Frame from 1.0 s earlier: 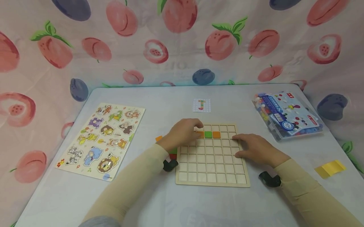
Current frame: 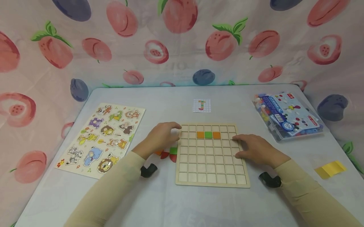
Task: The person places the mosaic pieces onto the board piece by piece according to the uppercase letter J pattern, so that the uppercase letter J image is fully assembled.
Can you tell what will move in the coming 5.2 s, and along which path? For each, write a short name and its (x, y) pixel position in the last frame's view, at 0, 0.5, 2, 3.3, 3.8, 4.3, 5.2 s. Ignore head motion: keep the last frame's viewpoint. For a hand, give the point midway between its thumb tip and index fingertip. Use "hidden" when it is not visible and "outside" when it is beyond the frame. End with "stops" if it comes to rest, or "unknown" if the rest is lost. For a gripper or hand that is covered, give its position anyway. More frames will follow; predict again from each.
orange square mosaic tile: hidden hidden (160, 139) (175, 140) (185, 142) (194, 143) (201, 143)
left hand: (181, 133) (172, 134) (159, 140) (174, 140) (183, 142) (193, 143) (200, 142)

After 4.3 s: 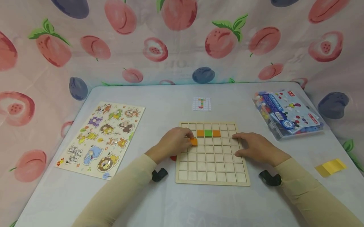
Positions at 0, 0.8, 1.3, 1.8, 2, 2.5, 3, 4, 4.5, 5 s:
orange square mosaic tile: (193, 142) (201, 142) (204, 141) (206, 141) stops
left hand: (193, 141) (200, 141) (204, 139) (206, 140) (206, 140) (207, 140) (208, 141) (209, 140) (208, 140) (202, 137)

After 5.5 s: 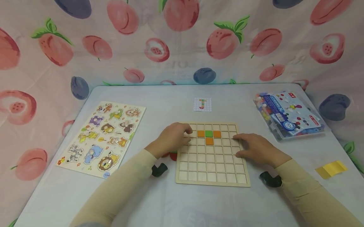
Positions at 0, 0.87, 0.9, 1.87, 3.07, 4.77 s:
left hand: (192, 137) (179, 134) (178, 135) (166, 139) (172, 146) (173, 145)

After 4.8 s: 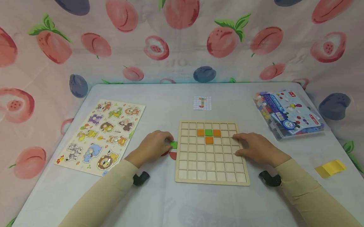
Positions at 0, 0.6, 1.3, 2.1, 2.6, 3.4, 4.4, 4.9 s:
green square mosaic tile: (173, 145) (173, 143) (179, 145) (189, 148) (198, 149) (206, 149) (210, 149) (210, 149)
left hand: (173, 144) (173, 143) (178, 144) (189, 147) (198, 147) (206, 147) (209, 149) (209, 149)

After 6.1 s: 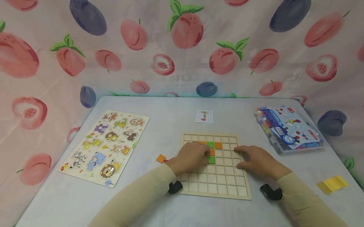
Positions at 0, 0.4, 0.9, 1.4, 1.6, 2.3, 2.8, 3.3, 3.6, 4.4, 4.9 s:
orange square mosaic tile: (161, 159) (161, 159) (161, 159) (161, 159) (161, 159) (161, 158) (161, 158) (160, 158) (159, 154) (175, 156) (189, 160)
left hand: (207, 158) (196, 155) (178, 152) (166, 154) (164, 155) (161, 158) (162, 157) (160, 157) (158, 154) (173, 155) (188, 160)

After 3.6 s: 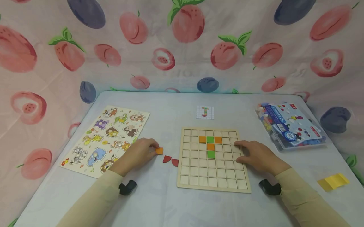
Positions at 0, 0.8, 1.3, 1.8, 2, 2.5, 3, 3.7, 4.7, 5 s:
orange square mosaic tile: (159, 151) (175, 152) (189, 157) (198, 162) (201, 163) (204, 163) (207, 163) (211, 163) stops
left hand: (159, 151) (174, 152) (188, 157) (197, 160) (200, 161) (205, 161) (207, 161) (211, 161) stops

